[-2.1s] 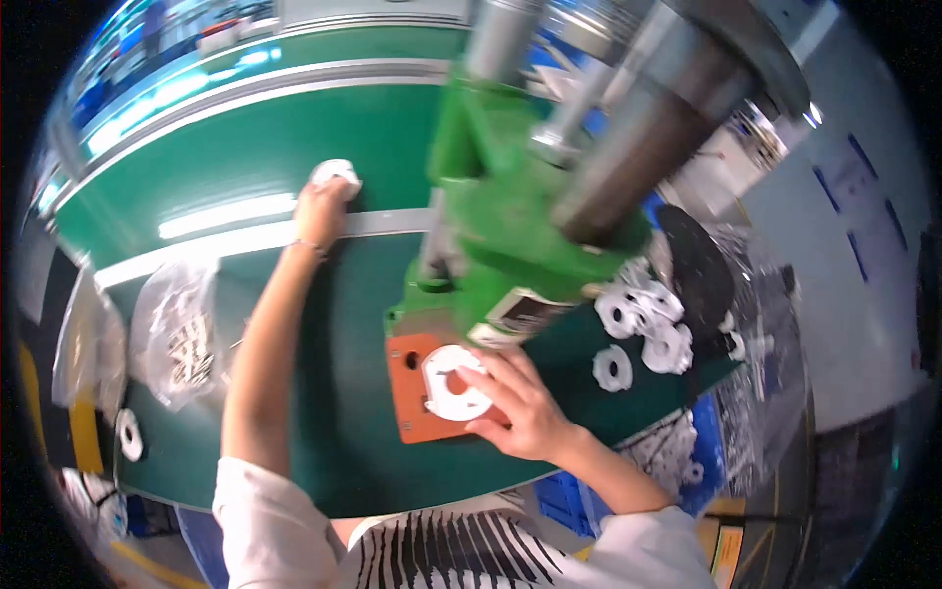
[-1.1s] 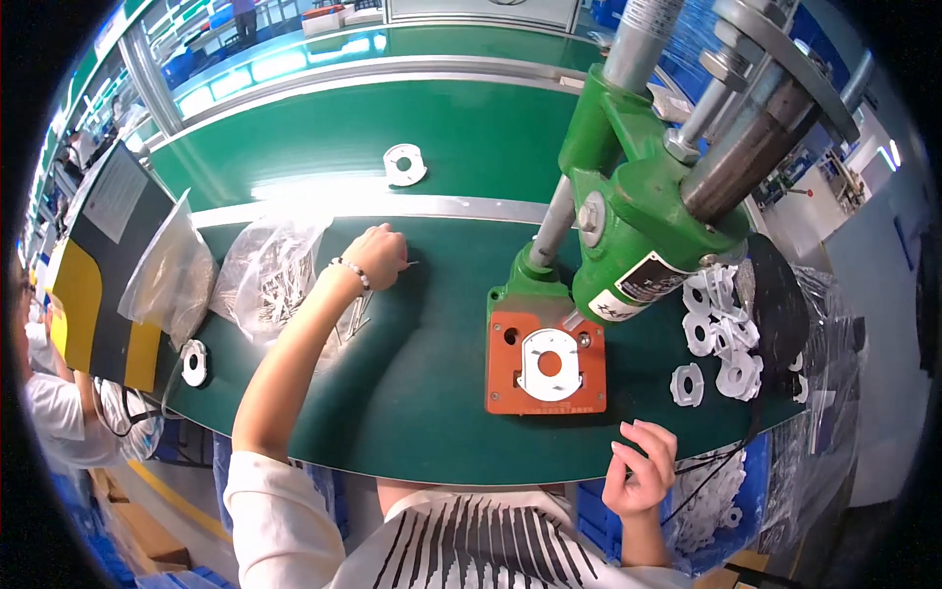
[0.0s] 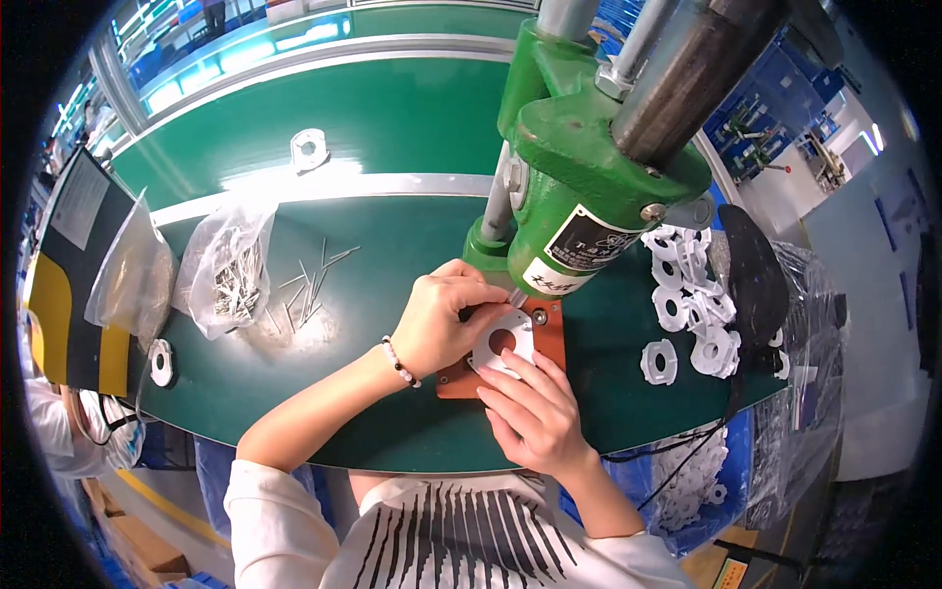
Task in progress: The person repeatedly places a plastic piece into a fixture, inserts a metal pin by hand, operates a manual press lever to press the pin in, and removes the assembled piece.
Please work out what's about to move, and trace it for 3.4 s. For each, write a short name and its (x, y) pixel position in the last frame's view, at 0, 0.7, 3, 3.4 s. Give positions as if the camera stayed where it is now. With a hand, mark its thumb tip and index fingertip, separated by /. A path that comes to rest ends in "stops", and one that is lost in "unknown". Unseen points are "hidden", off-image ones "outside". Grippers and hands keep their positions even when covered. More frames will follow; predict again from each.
left hand: (502, 310)/(502, 298) (501, 316)/(504, 302) (459, 335)/(474, 287) (444, 337)/(457, 286)
right hand: (494, 408)/(486, 388) (495, 408)/(486, 389) (760, 284)/(769, 284) (614, 551)/(628, 551)

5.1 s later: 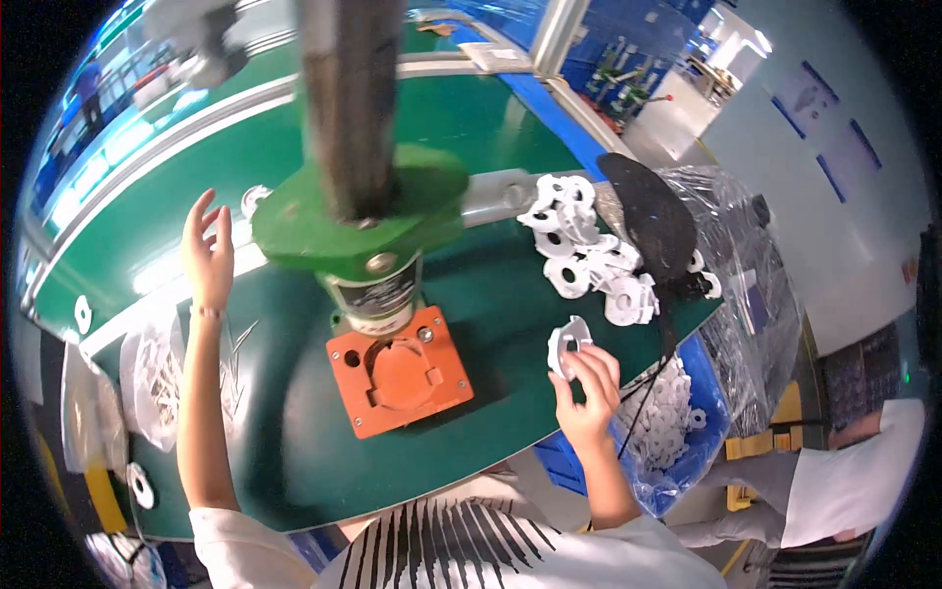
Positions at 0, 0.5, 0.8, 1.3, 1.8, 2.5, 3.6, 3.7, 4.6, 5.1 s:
white plastic ring piece: (570, 348) (399, 409) (402, 403) (405, 339) (364, 344) (405, 372) (405, 369) (407, 367) (412, 366) (400, 372)
thin metal pin: hidden hidden hidden hidden hidden hidden hidden hidden (258, 320) (389, 330)
left hand: (218, 224)/(205, 204) (377, 410)/(372, 370) (380, 388)/(377, 369) (358, 386)/(362, 346) (297, 388)/(312, 365) (318, 396)/(330, 371) (394, 422)/(382, 373) (402, 428)/(384, 374) (257, 324)/(250, 317) (375, 331)/(372, 318)
right hand: (544, 373)/(555, 357) (437, 392)/(420, 371) (440, 404)/(432, 357) (401, 366)/(389, 356) (359, 396)/(358, 367) (416, 419)/(400, 386) (422, 406)/(398, 344) (422, 404)/(397, 342) (523, 390)/(517, 361) (427, 437)/(411, 402)

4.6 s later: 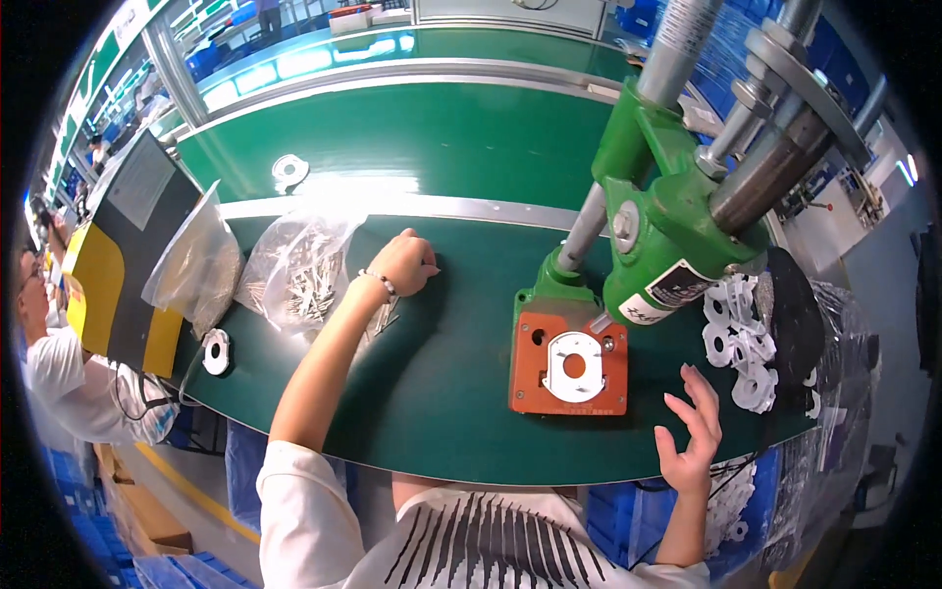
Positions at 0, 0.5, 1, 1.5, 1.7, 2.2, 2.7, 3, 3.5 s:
press lever with red knob: hidden hidden hidden hidden hidden hidden (739, 127) (739, 99) (727, 116)
thin metal pin: (433, 267) (580, 327) (581, 330) (579, 330) (591, 326) (594, 335) (601, 339) (585, 335) (590, 336)
left hand: (430, 269)/(426, 260) (568, 322)/(570, 310) (574, 332)/(577, 317) (576, 340)/(582, 324) (580, 351)/(582, 308) (593, 346)/(589, 329) (590, 349)/(583, 332) (588, 346)/(583, 333) (585, 343)/(586, 334)
right hand: (655, 425)/(664, 398) (559, 432)/(568, 395) (557, 431)/(565, 394) (756, 222)/(740, 212) (677, 148)/(666, 148) (667, 177)/(660, 179) (687, 64)/(685, 71) outside/(680, 7) (656, 30)/(664, 46)

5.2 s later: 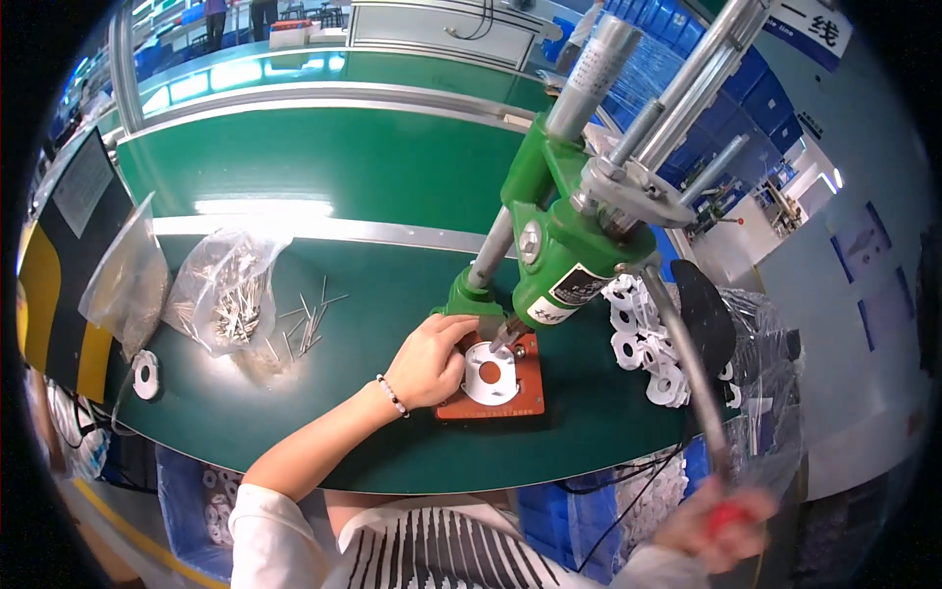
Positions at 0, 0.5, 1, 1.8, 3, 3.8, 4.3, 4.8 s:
white plastic ring piece: (490, 373) (492, 376) (422, 317) (282, 183) stops
white plastic ring piece: hidden hidden hidden (667, 351) (514, 409) (491, 371) stops
press lever with red knob: (692, 375) (591, 284) (526, 232) hidden hidden hidden hidden hidden
left hand: (460, 351)/(479, 323) (494, 366)/(484, 345) (382, 183)/(370, 182) (338, 291)/(343, 240) (483, 385)/(498, 379) (473, 401)/(484, 378) (467, 385)/(484, 361) (333, 317)/(333, 300)
right hand: (697, 485)/(723, 495) (557, 133)/(558, 132) (603, 333)/(618, 317) (626, 368)/(641, 352) (511, 445)/(530, 394) (487, 427)/(492, 375) (493, 423)/(493, 376) (527, 426)/(548, 375)

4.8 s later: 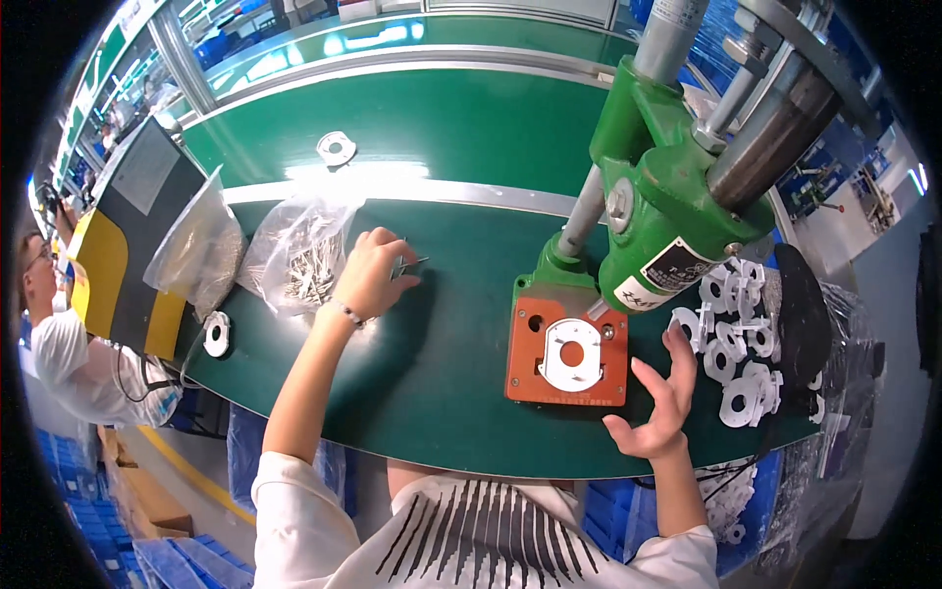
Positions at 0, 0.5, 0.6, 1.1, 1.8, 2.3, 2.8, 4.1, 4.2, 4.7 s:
white plastic ring piece: (571, 355) (571, 355) (571, 355) (574, 351) (571, 351) (570, 348) (567, 346) (540, 350) (533, 355) (535, 366)
press lever with red knob: hidden hidden hidden hidden hidden hidden hidden (809, 334) (762, 353) (853, 332)
thin metal pin: (412, 264) (528, 300) (556, 314) (570, 330) (585, 321) (584, 320) (582, 322) hidden hidden hidden
left hand: (408, 280)/(408, 263) (512, 296)/(513, 290) (538, 318)/(544, 309) (559, 333)/(562, 321) (552, 404)/(558, 383) stops
right hand: (599, 416)/(629, 362) (584, 427)/(593, 405) (572, 415)/(579, 393) (567, 400)/(580, 380) (585, 320)/(593, 309) (578, 321)/(578, 319) (630, 317)/(637, 287) unknown

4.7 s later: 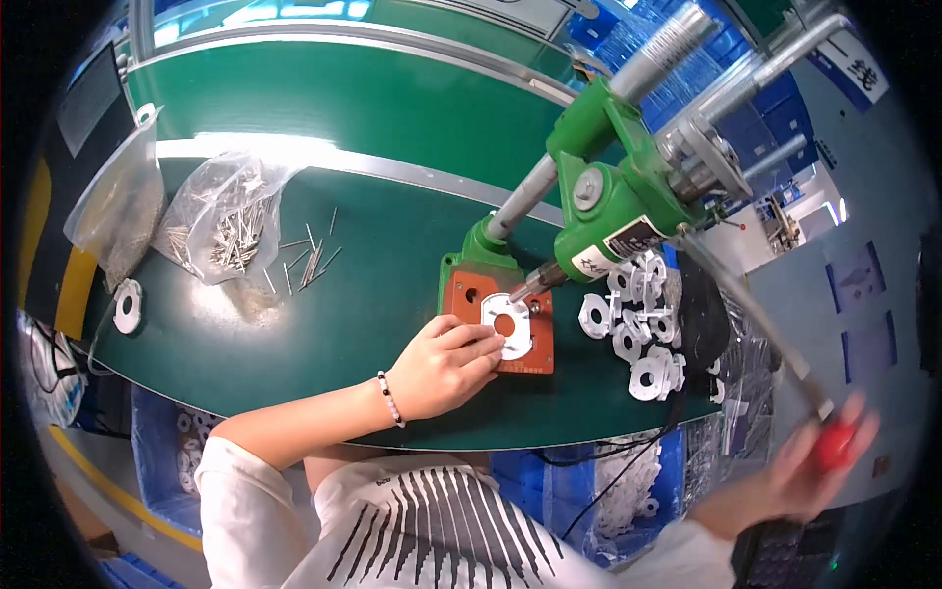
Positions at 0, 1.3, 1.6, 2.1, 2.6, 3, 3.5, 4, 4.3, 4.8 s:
white plastic ring piece: (505, 325) (427, 107) stops
white plastic ring piece: hidden (600, 314) (556, 348) (515, 326) (499, 324) (507, 325) (507, 325) (499, 327) (499, 328) (517, 325)
thin metal pin: hidden hidden hidden hidden hidden (330, 227) (474, 279) (511, 294) (510, 298) hidden
left hand: (490, 376)/(498, 359) (428, 136)/(418, 108) (496, 308)/(501, 279) (490, 319)/(505, 294) (420, 289)/(432, 260) (334, 228)/(325, 218) (464, 283)/(456, 279) (501, 297)/(504, 286) stops
right hand: (849, 433)/(863, 386) (595, 330)/(606, 324) (573, 317)/(555, 322) (519, 327)/(525, 301) (500, 348)/(491, 305) (517, 366)/(527, 305) (547, 372)/(559, 354) (494, 363)/(507, 339) (493, 366)/(506, 342) (529, 368)/(531, 356)

